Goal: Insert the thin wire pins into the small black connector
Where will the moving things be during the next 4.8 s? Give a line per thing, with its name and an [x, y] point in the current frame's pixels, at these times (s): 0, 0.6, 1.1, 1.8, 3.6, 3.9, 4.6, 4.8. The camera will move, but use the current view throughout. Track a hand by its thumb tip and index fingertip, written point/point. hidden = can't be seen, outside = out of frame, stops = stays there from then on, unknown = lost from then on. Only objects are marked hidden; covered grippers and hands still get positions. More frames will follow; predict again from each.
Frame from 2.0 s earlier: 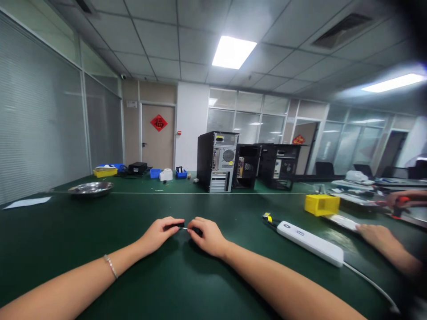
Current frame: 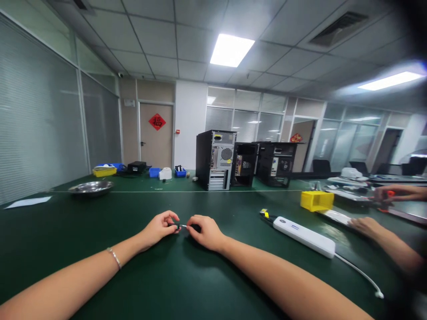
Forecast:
small black-handled screwdriver: [192, 228] [192, 229] [192, 229] [191, 228] hidden hidden hidden [199, 216]
left hand: [180, 229]/[178, 221] [181, 232]/[177, 224] [180, 228]/[177, 224] [177, 220]/[179, 215] [181, 223]/[182, 217] stops

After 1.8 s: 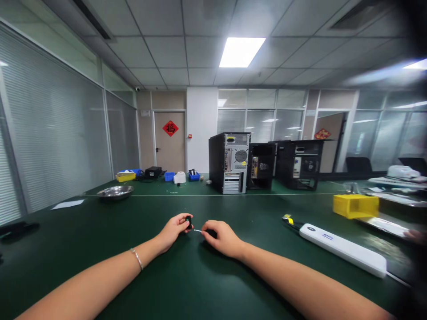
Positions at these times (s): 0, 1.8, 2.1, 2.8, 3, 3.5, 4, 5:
small black-handled screwdriver: [207, 232] hidden hidden hidden [215, 220] [206, 226] stops

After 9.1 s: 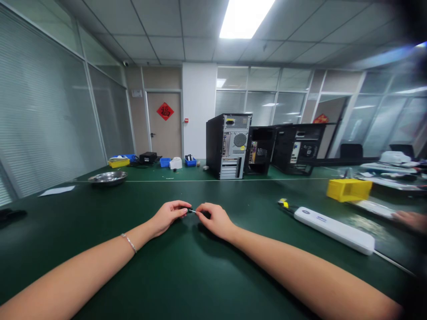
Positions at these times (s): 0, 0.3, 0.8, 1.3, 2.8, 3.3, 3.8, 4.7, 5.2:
small black connector: [188, 210] [189, 210] [189, 209] [189, 211] [183, 204] [190, 207] [192, 211] [188, 210] [193, 222]
left hand: [190, 211]/[191, 207] [190, 212]/[191, 208] [190, 212]/[191, 208] [190, 214]/[191, 210] [189, 206]/[189, 200] [190, 212]/[195, 202] [190, 212]/[195, 207] [190, 206]/[191, 210] [196, 218]/[197, 224]

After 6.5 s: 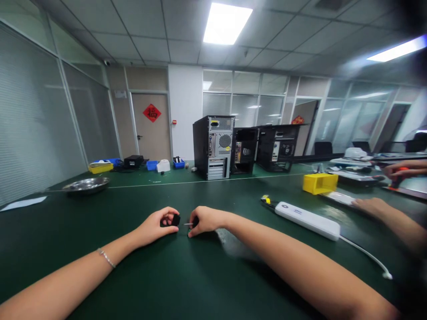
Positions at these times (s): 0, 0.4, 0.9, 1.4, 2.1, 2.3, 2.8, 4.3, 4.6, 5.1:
small black-handled screwdriver: [193, 222] [188, 215] [186, 220] [196, 198] [199, 210] [199, 210] [210, 201] [195, 215] [187, 224] [188, 218]
left hand: [178, 229]/[179, 216] [181, 229]/[182, 215] [181, 225]/[183, 216] [179, 222]/[181, 215] [177, 214]/[180, 210] stops
right hand: [189, 237]/[192, 230] [183, 224]/[183, 216] [182, 227]/[183, 219] [194, 190]/[195, 202] [194, 195]/[198, 214] [193, 195]/[198, 213] [205, 186]/[207, 204] [189, 202]/[191, 214] [183, 212]/[187, 221] [182, 221]/[182, 220]

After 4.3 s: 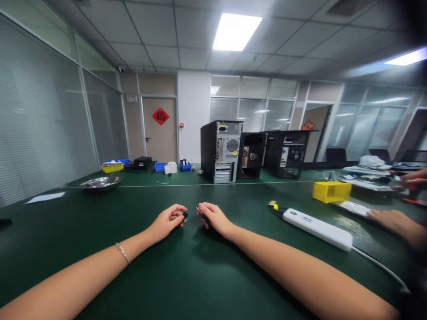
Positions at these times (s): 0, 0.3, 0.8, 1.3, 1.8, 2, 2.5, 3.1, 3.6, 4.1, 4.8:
small black-handled screwdriver: [204, 217] [195, 225] [197, 220] stops
right hand: [198, 204]/[200, 216] [192, 213]/[196, 222] [191, 222]/[191, 221] [194, 220]/[194, 221] [195, 219]/[192, 220] stops

